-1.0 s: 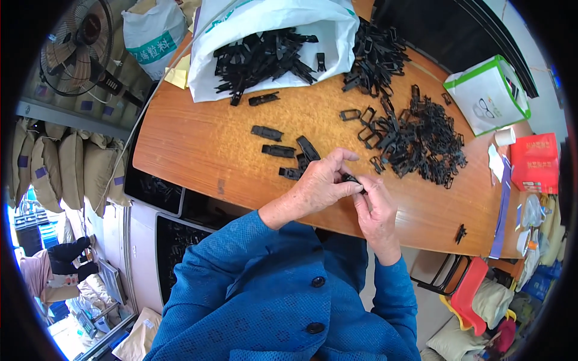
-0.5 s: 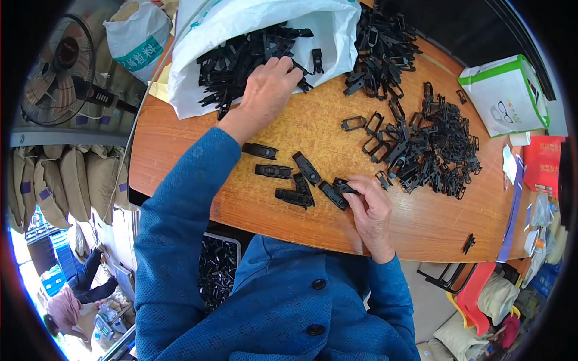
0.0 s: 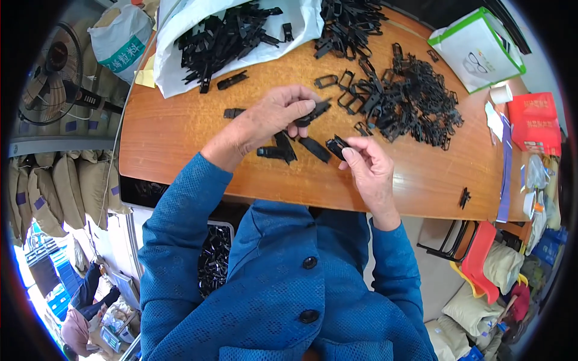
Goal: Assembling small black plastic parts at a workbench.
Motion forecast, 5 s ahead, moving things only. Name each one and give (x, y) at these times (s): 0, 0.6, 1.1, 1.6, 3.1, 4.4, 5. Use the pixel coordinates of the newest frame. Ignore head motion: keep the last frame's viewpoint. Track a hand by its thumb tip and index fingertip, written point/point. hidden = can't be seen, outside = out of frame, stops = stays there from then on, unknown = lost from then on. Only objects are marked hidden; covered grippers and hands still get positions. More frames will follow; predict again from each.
black plastic buckle frame: (339, 147) (339, 171) (339, 176) (319, 169) stops
black plastic lever piece: (312, 113) (331, 166) (334, 173) (315, 167) (316, 172) stops
black plastic lever piece: hidden hidden hidden hidden hidden (296, 110) (336, 158)
black plastic buckle frame: (326, 81) (326, 81) (326, 81) (326, 81) (366, 157) (335, 146) (347, 178)
small black plastic clip insert: (363, 129) (363, 129) (363, 129) (363, 129) (363, 149) (338, 147) (345, 172)
left hand: (315, 102)/(318, 105) (344, 158)/(341, 163) (352, 190)/(348, 159) (336, 180)/(336, 151) (364, 160)/(362, 147) (291, 105)/(298, 103) (336, 147)/(337, 152)
right hand: (343, 152)/(344, 142) (345, 178)/(347, 174) (357, 186)/(355, 174) (336, 175)/(337, 164) (371, 158)/(364, 159) (341, 151)/(339, 140) (349, 177)/(350, 168)

